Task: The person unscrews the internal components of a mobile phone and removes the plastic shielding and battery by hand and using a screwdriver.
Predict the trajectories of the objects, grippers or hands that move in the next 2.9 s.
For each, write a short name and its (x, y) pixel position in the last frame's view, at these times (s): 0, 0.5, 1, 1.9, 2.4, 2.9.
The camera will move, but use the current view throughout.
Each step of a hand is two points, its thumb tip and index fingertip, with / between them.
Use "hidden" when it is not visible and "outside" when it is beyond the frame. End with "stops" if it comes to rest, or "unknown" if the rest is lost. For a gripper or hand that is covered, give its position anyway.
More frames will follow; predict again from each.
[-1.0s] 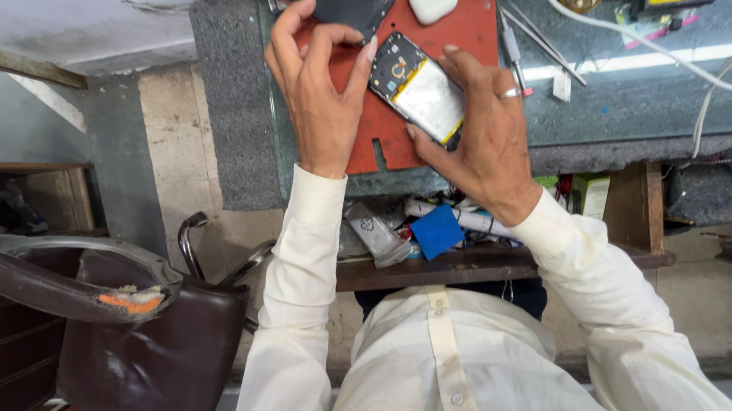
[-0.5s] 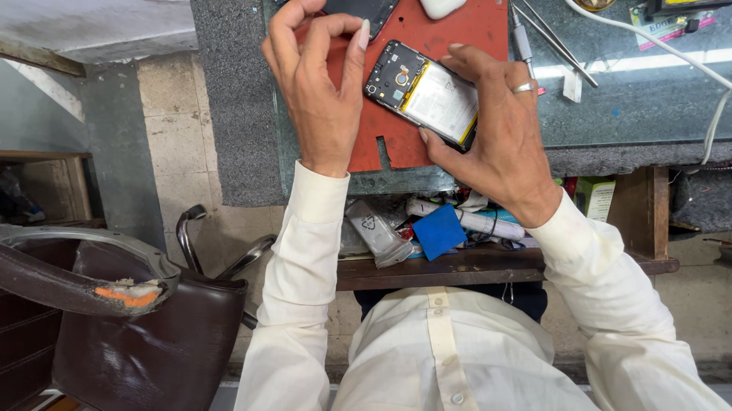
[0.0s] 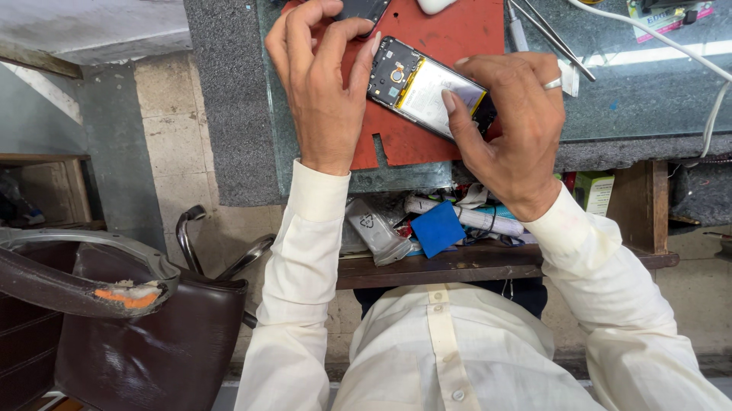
dark phone back cover: (360, 8) (350, 5) (429, 15) (475, 35) (479, 39) (475, 49)
left hand: (378, 42)/(367, 30) (365, 33)/(356, 35) (413, 57)/(406, 53) (430, 88)/(438, 77) (433, 90)/(441, 80) (425, 81)/(408, 49)
right hand: (451, 95)/(464, 72) (456, 94)/(462, 82) (512, 58)/(518, 13) (493, 61)/(499, 54) (555, 39)/(508, 55) (520, 43)/(501, 46)

